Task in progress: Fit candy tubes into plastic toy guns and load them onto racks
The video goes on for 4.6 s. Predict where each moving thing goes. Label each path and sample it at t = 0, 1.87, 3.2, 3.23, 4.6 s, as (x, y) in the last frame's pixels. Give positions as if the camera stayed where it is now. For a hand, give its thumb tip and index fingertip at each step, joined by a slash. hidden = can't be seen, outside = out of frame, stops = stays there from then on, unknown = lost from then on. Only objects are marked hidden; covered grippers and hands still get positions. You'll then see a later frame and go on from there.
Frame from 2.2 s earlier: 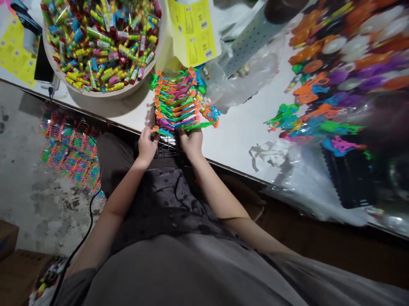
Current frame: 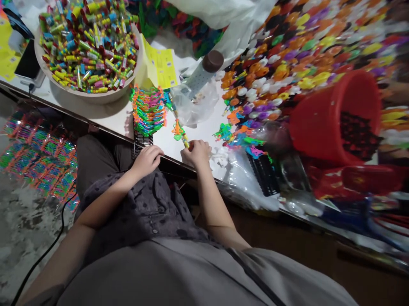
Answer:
black rack of toy guns: (148, 117) (148, 117) (153, 119) (153, 119) (133, 118)
orange and blue toy gun: (178, 131) hidden (142, 135) (142, 135) hidden
green toy gun: hidden (131, 157) (164, 142) (164, 142) (144, 134)
left hand: (158, 156)/(163, 157) (140, 178)/(142, 172) (139, 140)/(135, 139) (139, 140)/(135, 139) (126, 141)/(123, 141)

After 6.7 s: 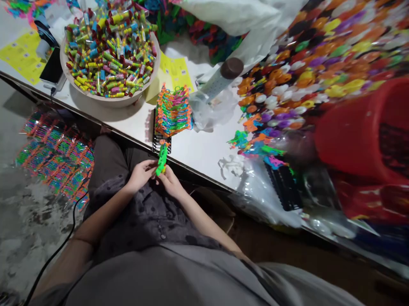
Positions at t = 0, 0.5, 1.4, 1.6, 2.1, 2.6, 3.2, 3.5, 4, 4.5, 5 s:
black rack of toy guns: (171, 116) (171, 116) (175, 113) (174, 113) (174, 114) (151, 117) (154, 119) stops
green toy gun: (162, 159) (153, 169) (182, 139) (177, 142) (177, 137) (170, 141) (161, 145) (164, 141) hidden hidden hidden
blue and green toy gun: (186, 135) (142, 147) (157, 137) (154, 139) hidden hidden hidden hidden hidden hidden hidden
blue toy gun: hidden hidden hidden hidden hidden (189, 119) (189, 119) (189, 119) (185, 127) (182, 135) (192, 144)
left hand: (161, 168)/(160, 164) (141, 159)/(140, 159) (153, 139)/(151, 134) (153, 140)/(154, 135) (157, 138)/(155, 137) (141, 142)/(137, 140) (141, 145)/(137, 142) (143, 143)/(139, 141) (141, 143)/(139, 142) (133, 166)/(128, 151) (149, 174)/(152, 162)
right hand: (159, 173)/(158, 170) (159, 166)/(162, 165) (172, 138)/(174, 137) stops

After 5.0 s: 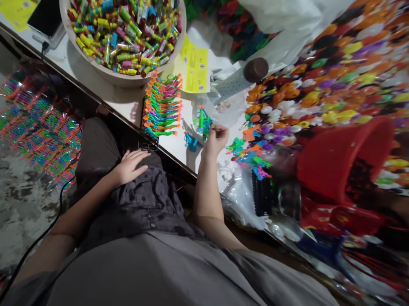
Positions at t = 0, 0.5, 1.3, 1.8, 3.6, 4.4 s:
blue and green toy gun: (204, 122) (250, 127) (136, 129) (141, 135) hidden hidden
green and blue toy gun: hidden (200, 135) (201, 135) (195, 151) (166, 133) hidden
left hand: (147, 166)/(151, 154) (151, 178)/(152, 155) (140, 137)/(137, 133) (139, 138)/(136, 135) (146, 134)/(141, 132) (148, 132)/(147, 127)
right hand: (212, 130)/(213, 127) (228, 133)/(223, 132) (209, 144)/(208, 141) (176, 145)/(179, 145) (160, 137)/(161, 129) unknown

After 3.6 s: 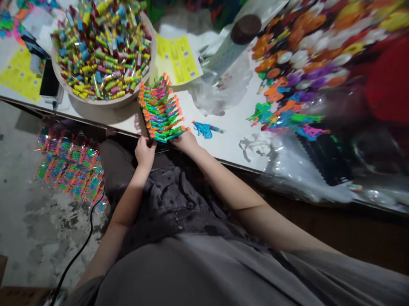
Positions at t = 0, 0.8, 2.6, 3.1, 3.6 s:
black rack of toy guns: (160, 114) (165, 116) (181, 107) stops
blue toy gun: (204, 129) (204, 129) (114, 161) (112, 153) (112, 150)
left hand: (154, 142)/(149, 142) (156, 140)/(153, 136) (115, 157)/(115, 151) (115, 156)/(112, 149) (114, 155)/(111, 149)

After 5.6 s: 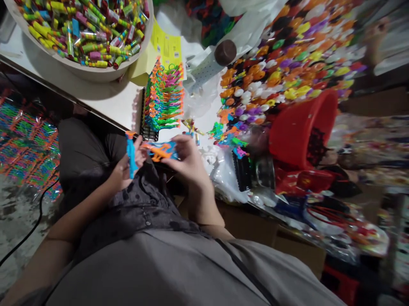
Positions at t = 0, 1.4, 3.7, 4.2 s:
blue toy gun: (132, 156) (115, 142) hidden (63, 134)
blue and orange toy gun: (161, 151) (138, 163) hidden (70, 154)
left hand: (135, 148)/(138, 140) (134, 160)/(127, 151) unknown
right hand: (167, 159)/(171, 138) (147, 160)/(149, 155) unknown

